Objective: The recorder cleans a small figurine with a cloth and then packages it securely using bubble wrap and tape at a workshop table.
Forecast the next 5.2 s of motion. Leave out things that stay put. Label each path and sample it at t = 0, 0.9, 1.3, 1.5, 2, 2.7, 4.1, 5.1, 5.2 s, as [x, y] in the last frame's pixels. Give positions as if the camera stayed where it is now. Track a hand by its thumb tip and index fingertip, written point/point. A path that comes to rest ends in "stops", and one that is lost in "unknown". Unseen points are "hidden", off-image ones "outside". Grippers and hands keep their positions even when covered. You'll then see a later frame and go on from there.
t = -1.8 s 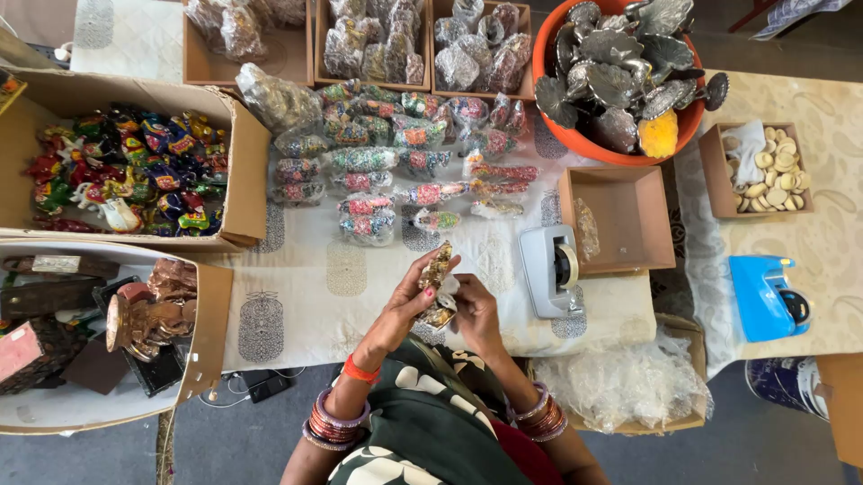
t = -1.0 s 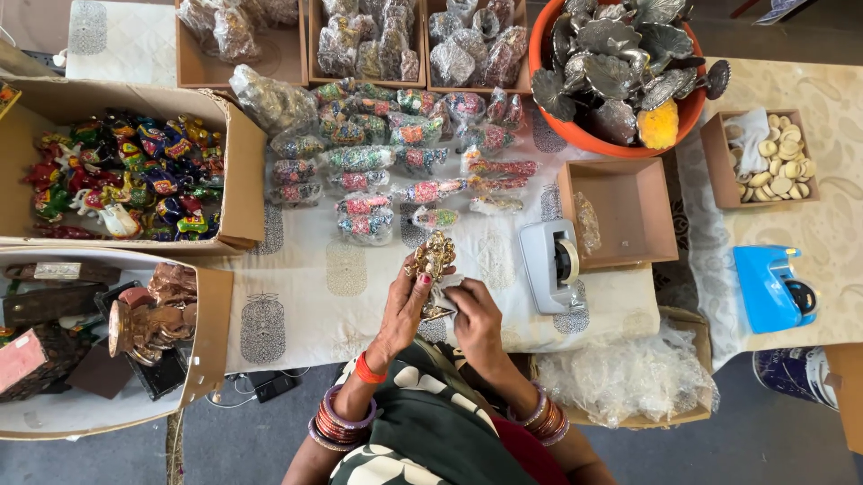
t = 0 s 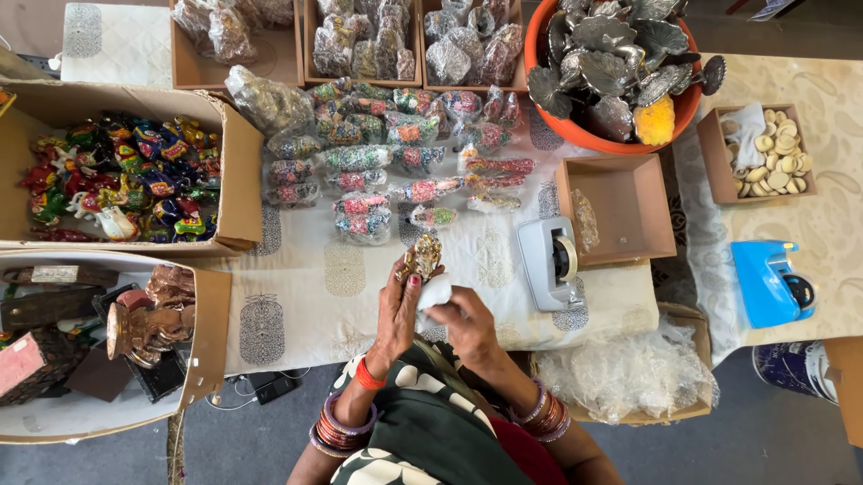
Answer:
small golden metal figurine: [425, 265] [419, 276] [424, 289] [430, 292] [424, 297] [422, 290] [425, 278] [419, 267] [428, 292]
small white cloth: [433, 298] [438, 266] [435, 260] [435, 254] [432, 268] [436, 267] [430, 274] [424, 277] [437, 265]
left hand: [415, 275]/[419, 249] [405, 268]/[423, 266] [400, 267]/[418, 276] [403, 276]/[414, 265] [393, 271]/[405, 263] [403, 266]/[410, 287] [405, 267]/[421, 281] [396, 265]/[410, 279] [408, 267]/[425, 267]
right hand: [437, 307]/[426, 303] [438, 285]/[432, 279] [432, 283]/[428, 277] [445, 266]/[430, 262] [449, 280]/[436, 274] [448, 268]/[438, 257] [427, 284]/[426, 275] [429, 287]/[427, 279] [450, 255]/[449, 247]

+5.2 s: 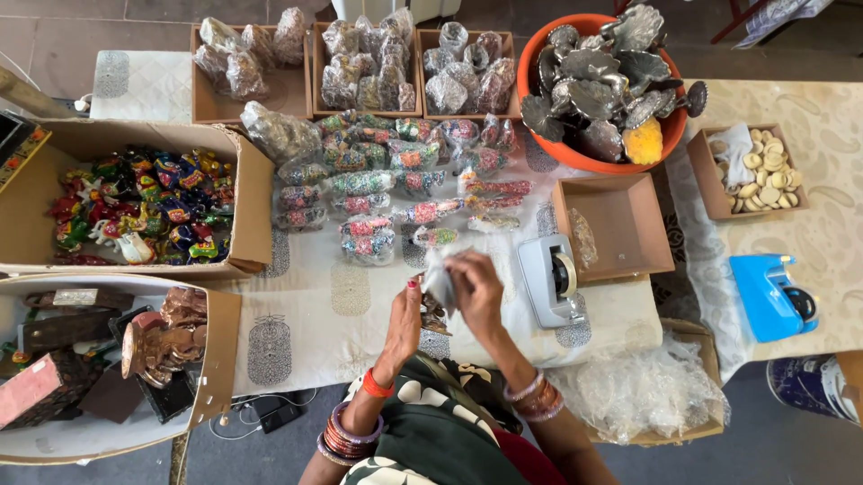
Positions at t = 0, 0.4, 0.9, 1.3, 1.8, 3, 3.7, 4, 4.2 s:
small golden metal figurine: [430, 307] [425, 287] [418, 290] [422, 294] [432, 319] [433, 313] [438, 302] [429, 292] [437, 300]
small white cloth: [438, 279] [434, 296] [436, 296] [440, 292] [438, 292] [446, 281] [462, 288] [445, 292] [457, 281]
left hand: [411, 282]/[427, 283] [396, 286]/[406, 281] [383, 280]/[413, 275] [394, 279]/[429, 281] [406, 292]/[412, 287] [410, 288]/[419, 281] [417, 283]/[440, 285] [411, 276]/[429, 266] [424, 282]/[442, 274]
right hand: [450, 270]/[449, 262] [442, 305]/[439, 300] [440, 309]/[438, 303] [450, 291]/[449, 286] [446, 298]/[442, 286] [447, 290]/[448, 278] [467, 274]/[462, 266] [445, 301]/[446, 291] [468, 272]/[464, 261]

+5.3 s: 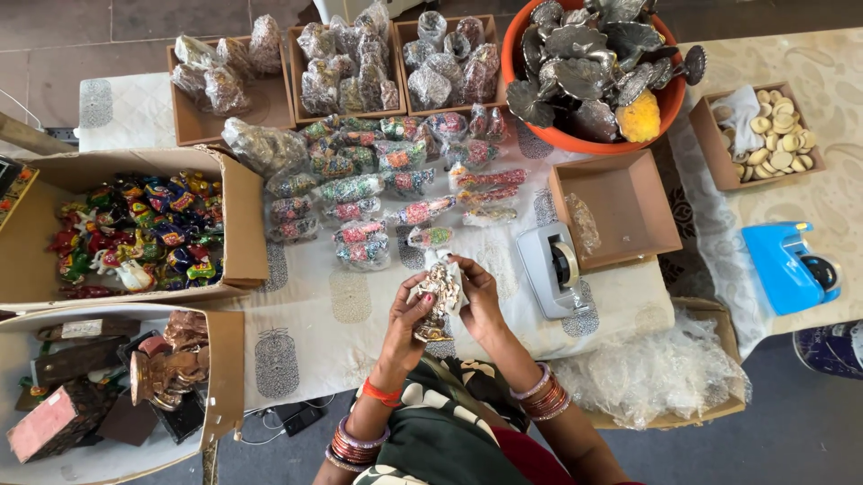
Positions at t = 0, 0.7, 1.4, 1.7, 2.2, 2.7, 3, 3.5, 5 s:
small golden metal figurine: [436, 299] [407, 302] [431, 301] [402, 301] [399, 307] [401, 294] stops
small white cloth: [452, 279] [429, 324] [437, 274] [425, 322] [417, 334] [412, 342] [430, 320] [429, 321] [417, 328]
left hand: [428, 299]/[423, 274] [403, 296]/[406, 274] [424, 301]/[430, 277] [396, 294]/[401, 270] [395, 302]/[394, 274] [399, 295]/[389, 263] [411, 296]/[391, 264] [411, 297]/[386, 266] [403, 295]/[383, 264]
right hand: [454, 272]/[449, 261] [433, 313]/[424, 308] [452, 275]/[444, 269] [430, 319]/[420, 318] [423, 331]/[410, 326] [419, 340]/[410, 335] [435, 310]/[426, 303] [432, 316]/[423, 310] [417, 345]/[410, 341]

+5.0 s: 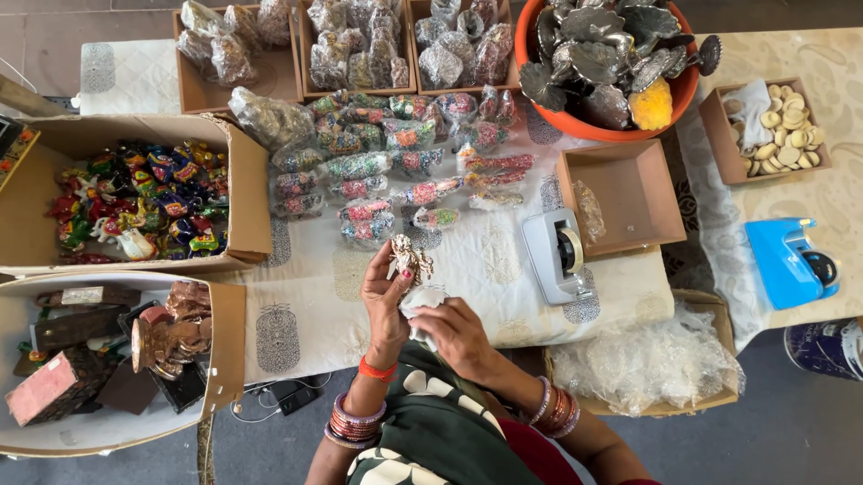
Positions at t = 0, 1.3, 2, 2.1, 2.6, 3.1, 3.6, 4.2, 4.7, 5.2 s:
small golden metal figurine: [411, 272] [411, 267] [418, 272] [428, 273] [430, 272] [427, 274] [426, 273] [425, 267] [428, 273] [432, 272]
small white cloth: [423, 307] [430, 315] [436, 309] [443, 305] [441, 305] [442, 304] [443, 299] [434, 284] stops
left hand: [410, 274]/[391, 242] [411, 274]/[410, 264] [426, 281]/[412, 259] [435, 284]/[422, 260] [435, 282]/[422, 259] [431, 282]/[418, 260] [424, 277]/[417, 261] [398, 272]/[424, 270] [399, 274]/[411, 271] [405, 274]/[415, 268]
right hand: [422, 325]/[416, 320] [426, 311]/[424, 299] [434, 302]/[432, 295] [444, 290]/[441, 281] [447, 289]/[441, 281] [446, 289]/[442, 280] [450, 288]/[443, 280] [436, 294]/[427, 288] [434, 299]/[424, 291] [440, 296]/[434, 286]

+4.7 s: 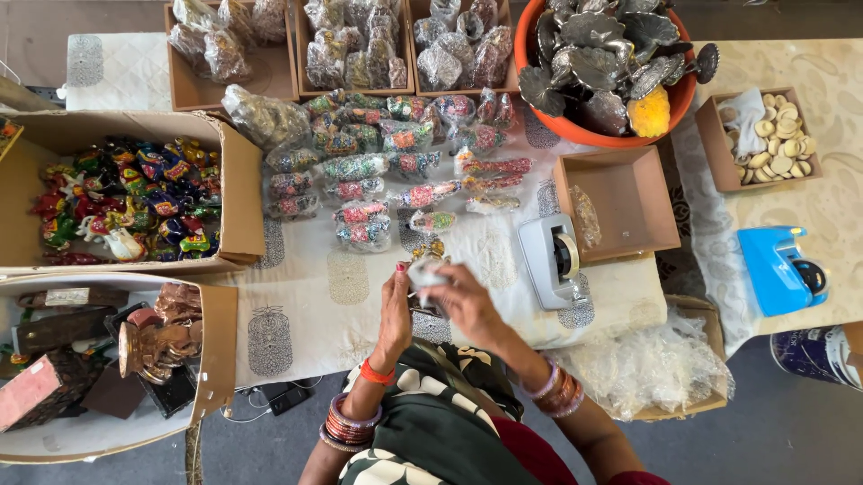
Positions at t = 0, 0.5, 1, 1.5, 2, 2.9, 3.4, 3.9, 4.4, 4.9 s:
small golden metal figurine: [423, 273] [428, 273] [427, 270] [430, 273] [445, 293] [443, 291] [442, 271] [427, 276] stops
small white cloth: [429, 280] [433, 282] [425, 292] [438, 289] [464, 293] [458, 278] [435, 298] [448, 306] [446, 304] [445, 300]
left hand: [394, 275]/[406, 271] [401, 275]/[411, 268] [396, 275]/[409, 269] [402, 277]/[412, 275] [429, 271]/[447, 285] [427, 269]/[445, 286] [416, 264]/[435, 268] [426, 272]/[424, 264] stops
right hand: [431, 301]/[421, 292] [436, 297]/[430, 288] [432, 300]/[424, 290] [441, 294]/[434, 282] [477, 269]/[466, 260] [472, 267]/[462, 257] [449, 307]/[437, 307] [454, 300]/[447, 293] [460, 308]/[449, 299] [455, 308]/[445, 295]

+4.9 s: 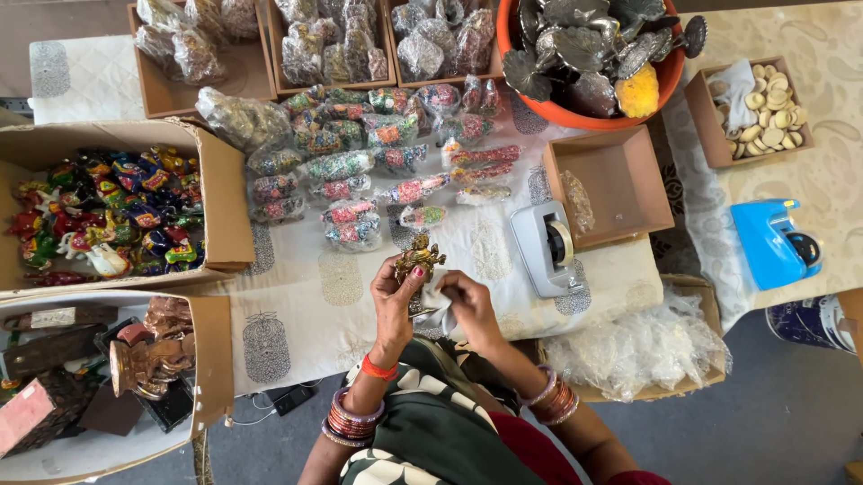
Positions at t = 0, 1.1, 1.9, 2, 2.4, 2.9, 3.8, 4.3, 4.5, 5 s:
small white cloth: [437, 296] [440, 299] [443, 313] [443, 311] [441, 293] [446, 288] [440, 291] [428, 295] [444, 290] [444, 295]
left hand: [420, 271]/[414, 255] [416, 267]/[414, 260] [404, 269]/[415, 258] [412, 269]/[419, 255] [427, 270]/[398, 239] [415, 281]/[420, 239] [412, 280]/[417, 240] [412, 274]/[400, 236] [420, 283]/[415, 237] [425, 287]/[418, 241]
right hand: [448, 304]/[437, 292] [450, 299]/[437, 294] [442, 286]/[432, 275] [434, 294]/[428, 280] [432, 292]/[435, 275] [439, 285]/[435, 277] [442, 286]/[440, 282] [432, 289]/[429, 284] [443, 276]/[441, 270] [442, 278]/[439, 273]

